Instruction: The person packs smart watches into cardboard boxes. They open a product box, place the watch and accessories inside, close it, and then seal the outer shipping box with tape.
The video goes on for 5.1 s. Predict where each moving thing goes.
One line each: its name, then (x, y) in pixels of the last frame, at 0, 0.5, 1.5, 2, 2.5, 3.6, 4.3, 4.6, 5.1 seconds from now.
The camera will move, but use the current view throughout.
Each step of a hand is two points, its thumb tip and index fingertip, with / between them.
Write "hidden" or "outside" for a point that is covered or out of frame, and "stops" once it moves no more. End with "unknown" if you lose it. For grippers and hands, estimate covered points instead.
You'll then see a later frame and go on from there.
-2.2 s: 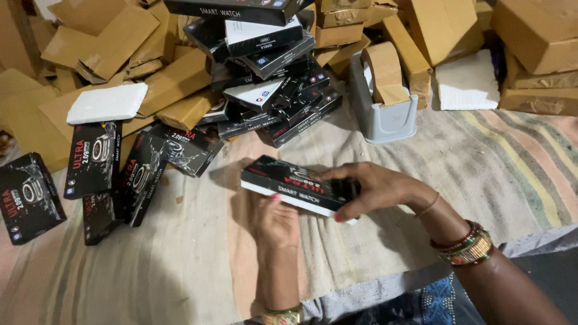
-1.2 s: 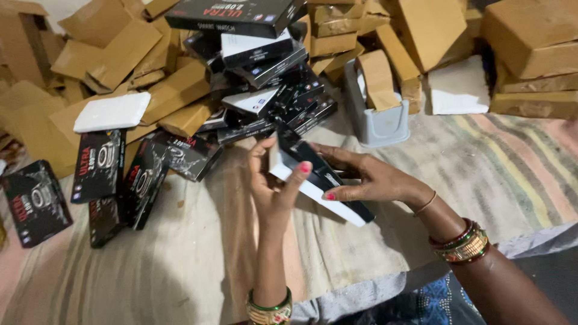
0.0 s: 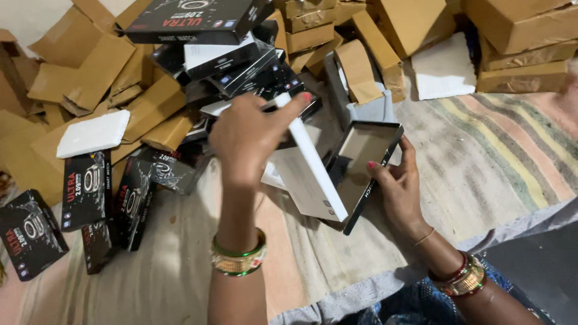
black smart watch box with white tray: (330, 172) (289, 186) (282, 181) (298, 199) (221, 216) (251, 238) (258, 235) (253, 234) (245, 245)
black watch strap: hidden hidden hidden hidden (316, 174) (291, 179) (273, 212) (281, 220) (286, 227)
left hand: (307, 102)/(269, 117) (206, 163)/(231, 183) (197, 246)/(203, 237) (281, 256)/(255, 199) (190, 229)/(182, 224) (209, 239)/(200, 234) (215, 235)/(219, 232) (211, 235)/(224, 235) (202, 245)/(209, 244)
right hand: (373, 164)/(392, 131) (321, 138)/(325, 127) (342, 169)/(350, 159) (252, 191)/(252, 180) (314, 137)/(306, 134) (302, 182)/(296, 170) (282, 213)/(280, 205) (287, 222)/(294, 215) (297, 202)/(289, 184)

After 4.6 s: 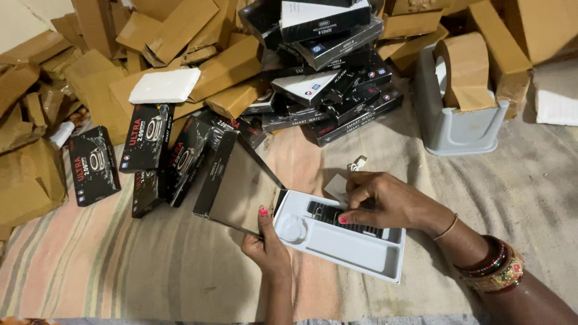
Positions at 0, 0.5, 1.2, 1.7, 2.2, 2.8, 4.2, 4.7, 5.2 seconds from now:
black smart watch box with white tray: (305, 224) (293, 232) (299, 220) (300, 217) (314, 222) (312, 222) (304, 220) (300, 219) (347, 221)
black watch strap: (345, 219) (342, 226) (340, 221) (341, 219) (343, 221) (346, 224) (332, 217) (324, 211) (378, 227)
smart watch face: (358, 198) (358, 195) (414, 136) (420, 136) (312, 212) (295, 230) (291, 229) (288, 229) hidden
white charging cable: (356, 166) (356, 166) (356, 166) (356, 166) (356, 166) hidden (332, 248) (333, 255) hidden
white paper leaflet: (336, 187) (336, 187) (336, 187) (336, 187) (336, 187) (336, 187) (380, 220) (323, 234) (367, 246)
left hand: (264, 213)/(275, 216) (253, 220)/(258, 220) (256, 214)/(266, 212) (257, 213)/(268, 221) (270, 211)/(280, 217) (264, 217)/(275, 215) (260, 217)/(271, 217) (258, 217)/(272, 222) (318, 240)/(293, 195)
right hand: (348, 222)/(357, 216) (365, 204)/(358, 181) (439, 113)/(391, 126) (447, 111)/(396, 132) (312, 217)/(307, 210) (335, 184)/(330, 181) (359, 212)/(360, 207) (344, 218)/(348, 216) (446, 170)/(399, 159)

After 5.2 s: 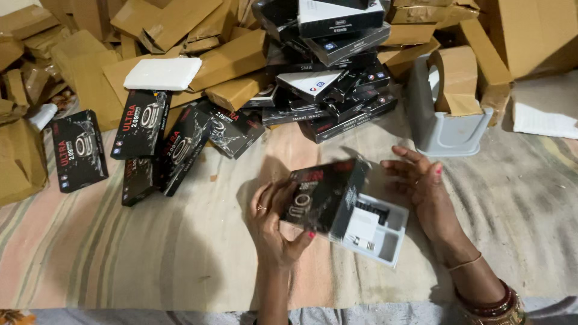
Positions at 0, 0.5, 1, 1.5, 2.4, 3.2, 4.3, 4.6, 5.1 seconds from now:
black smart watch box with white tray: (341, 208) (365, 226) (357, 202) (361, 198) (370, 202) (372, 199) (376, 202) (381, 201) (440, 178)
brown cardboard shipping box: (230, 59) (230, 59) (230, 59) (230, 59) (230, 59) (230, 59) (233, 66) (165, 27) (305, 164)
left hand: (314, 225)/(289, 183) (355, 259)/(318, 188) (357, 239)/(333, 193) (382, 238)/(357, 201) (220, 109)/(235, 121) (323, 89)/(264, 60) (240, 73)/(231, 56) (155, 40)/(124, 40) (257, 180)/(251, 173)
right hand: (434, 160)/(389, 151) (392, 303)/(398, 234) (397, 248)/(408, 201) (398, 238)/(404, 196) (415, 211)/(418, 178) (419, 202)/(424, 178) (421, 201)/(424, 178) (425, 202)/(429, 177) (496, 196)/(526, 186)

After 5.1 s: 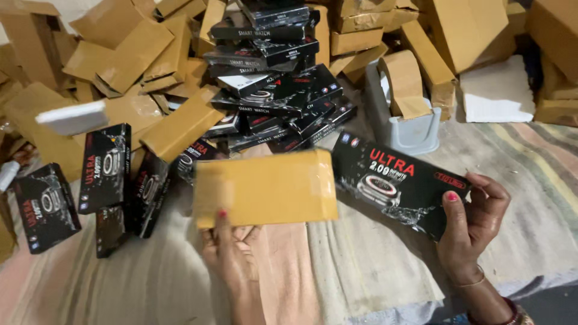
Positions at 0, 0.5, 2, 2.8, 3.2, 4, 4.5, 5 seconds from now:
black smart watch box with white tray: (397, 183) (405, 174) (409, 160) (410, 162) (406, 173) (412, 178) (399, 180) (388, 178)
brown cardboard shipping box: (266, 190) (282, 210) (307, 227) (295, 236) (287, 234) (291, 232) (291, 230) (295, 226)
left hand: (221, 213)/(216, 205) (302, 253)/(295, 193) (362, 229)/(351, 193) (374, 208)/(322, 170) (358, 236)/(334, 185) (371, 232)/(330, 175) (365, 246)/(327, 170) (349, 245)/(329, 170)
right hand: (449, 195)/(473, 181) (464, 192)/(487, 182) (473, 156)/(497, 142) (471, 162)/(497, 148) (470, 161)/(483, 147) (459, 147)/(465, 132) (444, 147)/(452, 128) (434, 145)/(438, 132)

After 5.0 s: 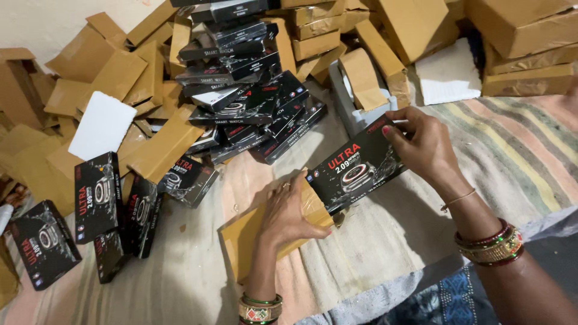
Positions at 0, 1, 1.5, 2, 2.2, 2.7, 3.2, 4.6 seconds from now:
black smart watch box with white tray: (354, 168) (332, 183) (343, 190) hidden hidden hidden hidden hidden
brown cardboard shipping box: (275, 226) (295, 213) (305, 210) (299, 203) (283, 224) (281, 227) (284, 219) (286, 219)
left hand: (327, 235)/(300, 168) (344, 212)/(317, 149) (340, 244)/(307, 161) (323, 230)/(299, 156) (340, 234)/(321, 160) (342, 219)/(322, 165) (344, 224)/(311, 165) (345, 221)/(322, 178)
right hand: (388, 131)/(392, 118) (347, 192)/(328, 169) (346, 196)/(339, 176) (346, 188)/(335, 182) (337, 209)/(330, 204) (342, 198)/(336, 173) (334, 197)/(331, 189) (333, 191)/(335, 191)

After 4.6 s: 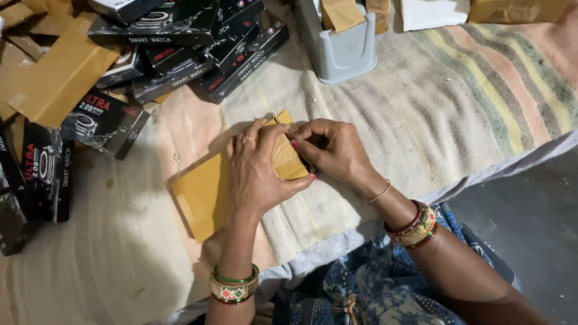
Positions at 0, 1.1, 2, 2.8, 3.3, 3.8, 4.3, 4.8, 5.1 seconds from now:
brown cardboard shipping box: (242, 179) (232, 179) (240, 170) (240, 141) (236, 145) (236, 145) (236, 145) (239, 143) (252, 160)
piece of brown packing tape: hidden hidden hidden hidden hidden (350, 23) (345, 39) (344, 33) (364, 50)
left hand: (311, 178)/(285, 127) (291, 190)/(270, 115) (250, 215)/(208, 158) (259, 179)/(210, 126) (320, 48)/outside (325, 48)/outside (282, 90)/(267, 62) (269, 118)/(260, 103) (275, 130)/(278, 75)
right hand: (298, 143)/(301, 142) (295, 157)/(300, 133) (281, 138)/(277, 125) (302, 109)/(294, 96) (344, 14)/(359, 14) (351, 37)/(365, 47) (350, 57)/(351, 55) (344, 50)/(352, 58) (359, 53)/(368, 59)

